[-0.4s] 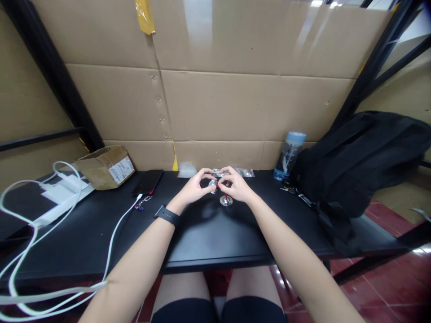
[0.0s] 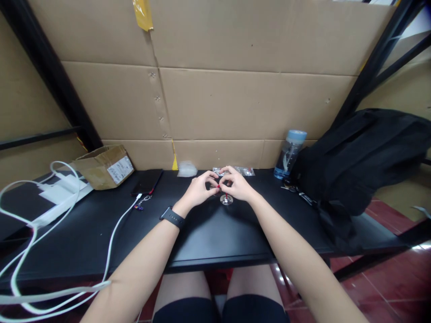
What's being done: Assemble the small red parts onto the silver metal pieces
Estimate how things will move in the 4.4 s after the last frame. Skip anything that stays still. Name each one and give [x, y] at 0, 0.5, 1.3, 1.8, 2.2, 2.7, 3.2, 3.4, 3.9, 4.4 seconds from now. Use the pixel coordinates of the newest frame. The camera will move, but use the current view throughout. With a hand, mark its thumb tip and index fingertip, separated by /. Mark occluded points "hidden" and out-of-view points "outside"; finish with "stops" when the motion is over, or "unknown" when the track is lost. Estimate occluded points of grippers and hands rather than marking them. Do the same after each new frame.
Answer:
silver metal disc with red part: [217, 186] [214, 190] [214, 179] [215, 182] [216, 181] [226, 179] [227, 178] [230, 176] [237, 171] [232, 172]
silver metal disc with red part: [226, 199] [224, 200] [217, 179] [217, 182] [218, 181] [228, 179] [229, 178] [232, 175] [239, 171] [235, 172]
small clear plastic bag: hidden hidden hidden hidden hidden hidden hidden [192, 168] [229, 194] [225, 190]
left hand: [219, 190]/[218, 179] [212, 189]/[215, 182] [213, 180]/[211, 174] [213, 181]/[212, 175] [213, 180]/[211, 175] [182, 182]/[186, 179] [183, 179]/[189, 172] [194, 175]/[196, 166] [221, 200]/[232, 203] [223, 202]/[227, 198]
right hand: [220, 187]/[219, 188] [227, 199]/[225, 197] [216, 180]/[219, 180] [216, 182]/[215, 174] [216, 190]/[215, 175] [224, 185]/[222, 173] [223, 185]/[222, 174] [226, 182]/[225, 171] [234, 178]/[233, 167] [230, 180]/[228, 167]

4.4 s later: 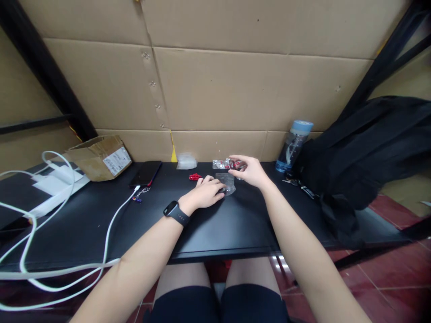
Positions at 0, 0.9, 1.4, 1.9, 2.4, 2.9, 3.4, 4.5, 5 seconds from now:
small clear plastic bag: [226, 183] [223, 182] [222, 182] [219, 179] [219, 180] [220, 181] [223, 184] [218, 174] [219, 179]
left hand: [223, 195]/[228, 191] [218, 200]/[227, 194] [219, 204]/[228, 197] [224, 204]/[229, 194] [224, 205]/[230, 194] [222, 204]/[227, 195] [216, 187]/[217, 181] [210, 180]/[215, 170] [213, 180]/[213, 171]
right hand: [230, 172]/[229, 159] [233, 193]/[236, 186] [231, 195]/[237, 188] [228, 190]/[230, 186] [226, 184]/[228, 180] [222, 179]/[223, 173] [229, 183]/[227, 179] [226, 176]/[222, 171] [225, 182]/[225, 171]

